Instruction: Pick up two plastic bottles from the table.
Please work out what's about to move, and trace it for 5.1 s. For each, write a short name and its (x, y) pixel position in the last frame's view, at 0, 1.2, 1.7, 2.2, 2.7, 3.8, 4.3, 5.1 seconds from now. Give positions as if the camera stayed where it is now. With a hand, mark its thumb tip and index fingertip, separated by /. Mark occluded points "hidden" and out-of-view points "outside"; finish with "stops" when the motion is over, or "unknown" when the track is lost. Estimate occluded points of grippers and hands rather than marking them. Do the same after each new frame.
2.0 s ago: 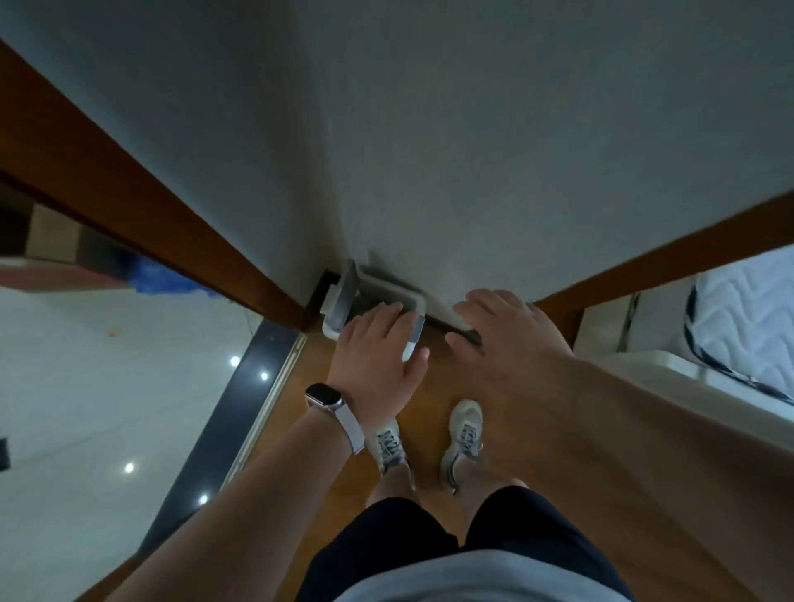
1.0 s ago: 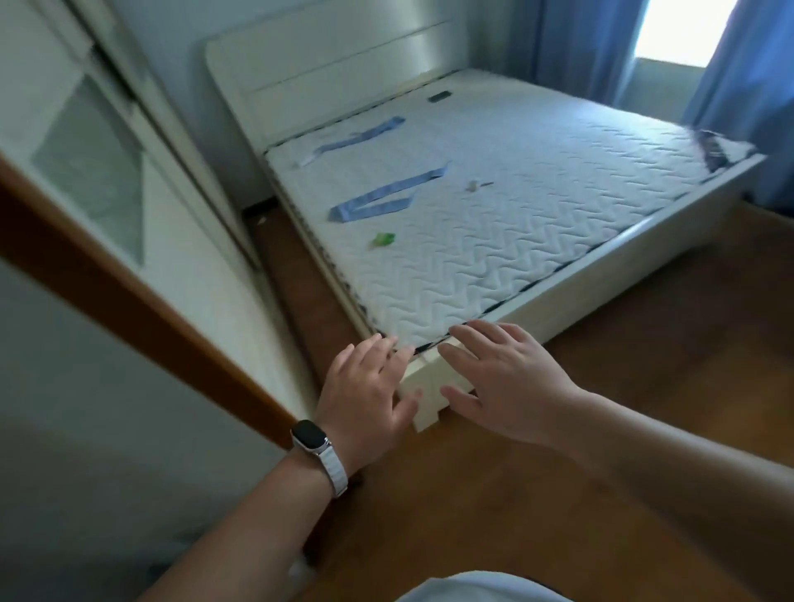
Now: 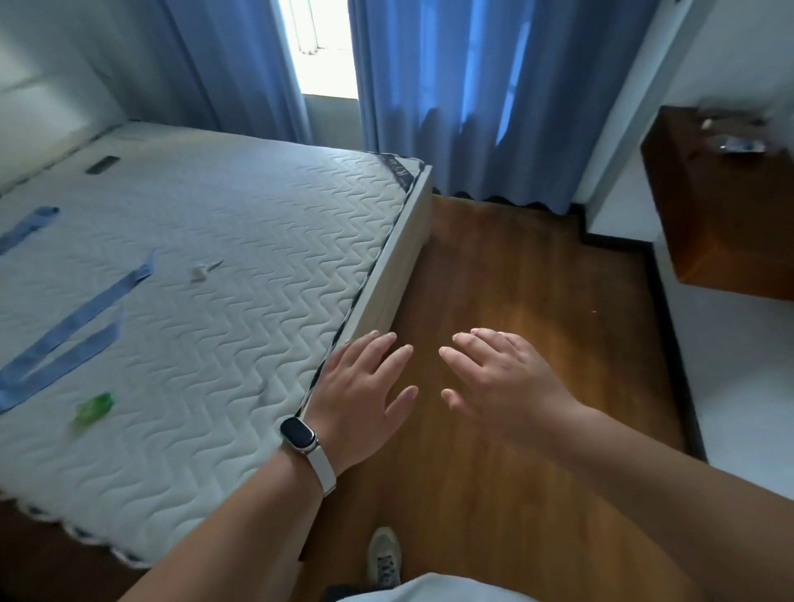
left hand: (412, 385)/(405, 349) (578, 167)/(575, 157) (597, 138)/(599, 124) (615, 80)/(624, 72) (679, 76)/(688, 71) (739, 77)/(750, 74) (749, 97)/(748, 106) (745, 127)/(744, 126)
right hand: (449, 390)/(454, 356) (603, 174)/(609, 170) (621, 135)/(629, 138) (635, 79)/(646, 85) (686, 76)/(695, 82) (761, 73)/(774, 81) (747, 111)/(763, 121) (743, 133)/(750, 143)

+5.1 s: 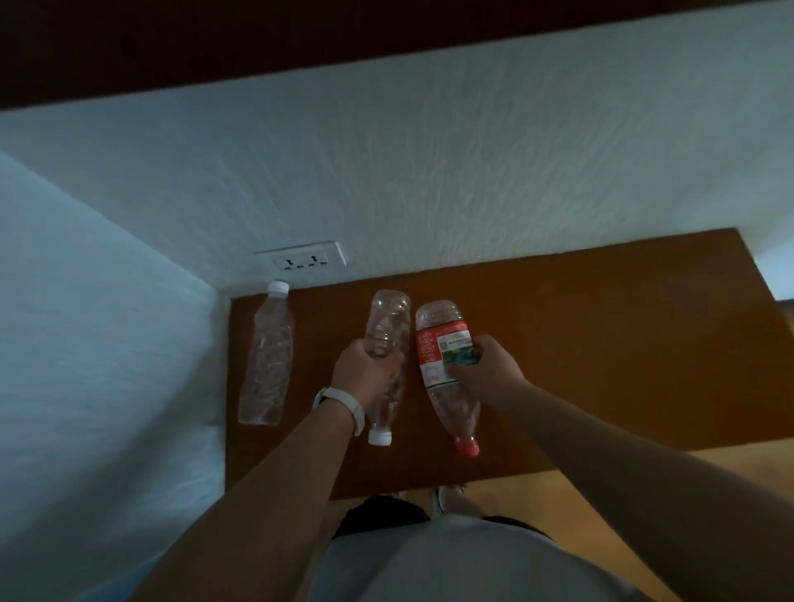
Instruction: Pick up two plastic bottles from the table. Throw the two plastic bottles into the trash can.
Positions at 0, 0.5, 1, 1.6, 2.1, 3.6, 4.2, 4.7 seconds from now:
plastic bottle with red label and red cap: (448, 370) (529, 403) outside outside outside outside outside outside
clear plastic bottle with white cap: (386, 360) (436, 357) (698, 447) outside outside outside outside outside
left hand: (400, 351)/(387, 350) (451, 350)/(440, 343) (728, 442)/(714, 427) outside outside outside outside outside
right hand: (451, 365)/(463, 346) (534, 398)/(549, 384) outside outside outside outside outside outside

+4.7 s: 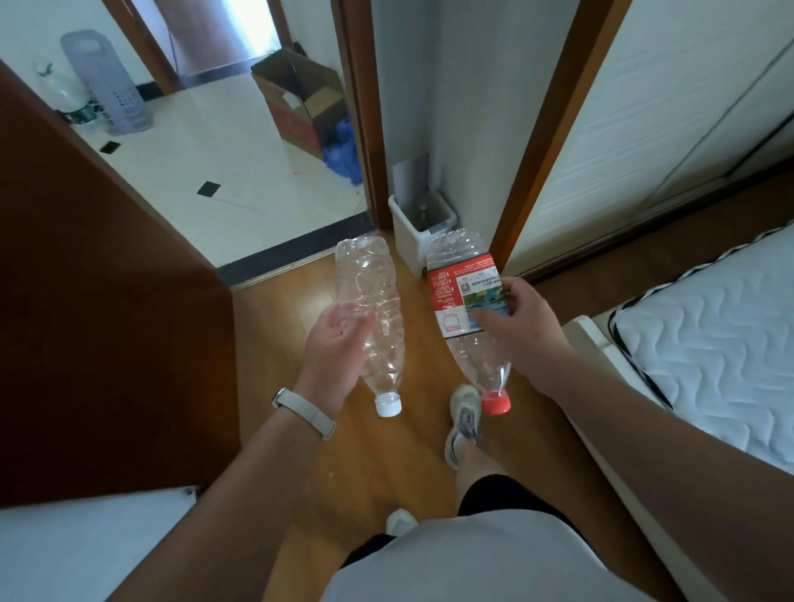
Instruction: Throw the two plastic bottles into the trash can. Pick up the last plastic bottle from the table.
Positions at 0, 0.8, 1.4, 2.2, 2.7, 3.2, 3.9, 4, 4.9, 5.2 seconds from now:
plastic bottle with red label and red cap: (469, 314) (488, 130) (444, 98) (437, 170) (433, 205) hidden hidden hidden hidden hidden
clear plastic bottle with white cap: (372, 318) (420, 118) (382, 86) (412, 173) (422, 200) (422, 200) hidden hidden hidden hidden
left hand: (375, 315)/(370, 310) (422, 118)/(416, 124) (384, 88)/(383, 89) (414, 181)/(410, 176) (423, 207)/(418, 204) (412, 171)/(412, 167) (421, 91)/(434, 83) (432, 76)/(447, 77) (655, 266)/(715, 264) (773, 410)/outside
right hand: (470, 309)/(481, 287) (491, 116)/(501, 105) (444, 94)/(454, 85) (434, 177)/(440, 171) (433, 209)/(437, 206) (427, 169)/(434, 171) (438, 85)/(456, 92) (448, 79)/(470, 84) (671, 296)/(743, 322) outside

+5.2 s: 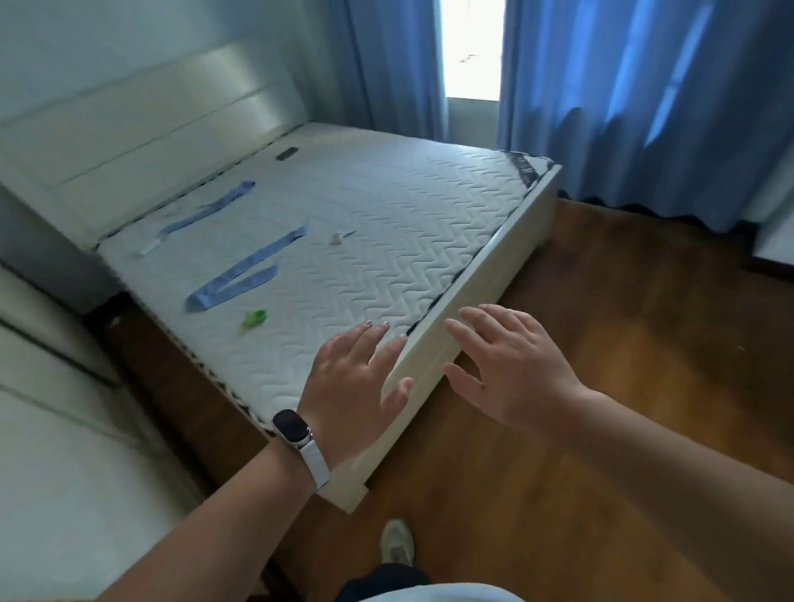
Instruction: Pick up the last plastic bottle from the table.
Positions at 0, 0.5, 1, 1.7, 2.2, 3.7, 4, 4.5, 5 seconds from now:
left hand: (404, 381)/(396, 343) (448, 247)/(448, 230) (508, 204)/(516, 192) (684, 138)/(687, 128) (700, 110)/(710, 98) outside outside outside outside
right hand: (447, 367)/(454, 327) (486, 244)/(503, 226) (544, 196)/(567, 191) (716, 141)/(729, 139) (722, 109)/(739, 110) outside outside outside outside

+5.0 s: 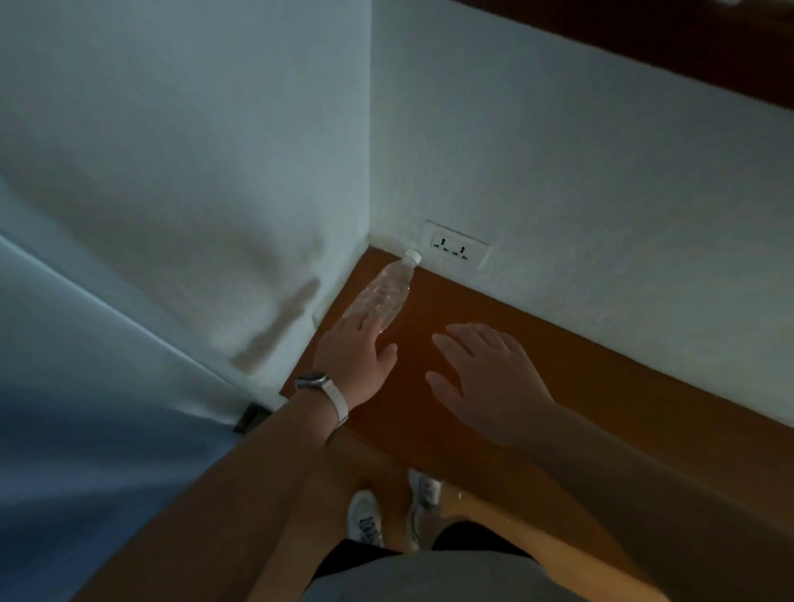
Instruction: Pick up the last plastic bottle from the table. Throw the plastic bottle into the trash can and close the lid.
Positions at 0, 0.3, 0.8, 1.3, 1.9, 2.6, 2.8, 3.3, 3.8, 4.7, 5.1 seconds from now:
clear plastic bottle with white cap: (378, 299) (381, 296) (376, 297) (398, 309) (509, 364) outside outside hidden hidden hidden hidden
left hand: (395, 339)/(384, 306) (383, 340)/(361, 298) (375, 319)/(353, 288) (403, 326)/(394, 312) (517, 391)/(519, 366) outside unknown
right hand: (429, 368)/(434, 328) (429, 341)/(433, 311) (427, 322)/(430, 298) (441, 357)/(456, 328) (565, 420)/(540, 420) outside outside outside outside unknown

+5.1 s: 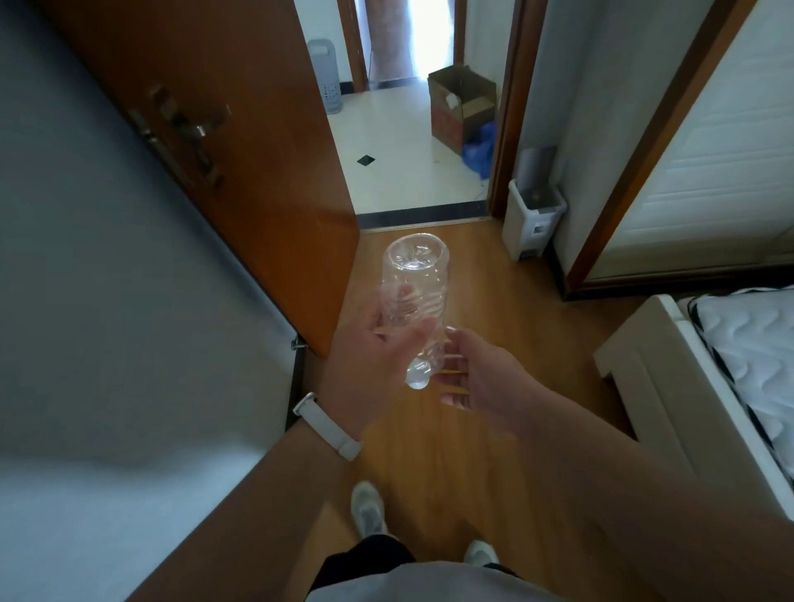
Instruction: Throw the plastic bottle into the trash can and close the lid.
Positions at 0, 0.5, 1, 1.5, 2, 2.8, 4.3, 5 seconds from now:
clear plastic bottle with white cap: (416, 305) (355, 162) (409, 112) (502, 44) (543, 43) (553, 97) (537, 189) (539, 184)
left hand: (429, 319)/(416, 291) (358, 163)/(359, 156) (413, 115)/(412, 105) (510, 43)/(506, 46) (547, 47)/(546, 40) (555, 99)/(555, 96) (535, 189)/(540, 184) (536, 191)/(543, 181)
right hand: (445, 334)/(429, 353) (388, 197)/(377, 214) (430, 149)/(420, 162) (510, 88)/(497, 100) (549, 84)/(537, 91) (556, 117)/(549, 124) (545, 191)/(545, 191) (544, 187)/(548, 189)

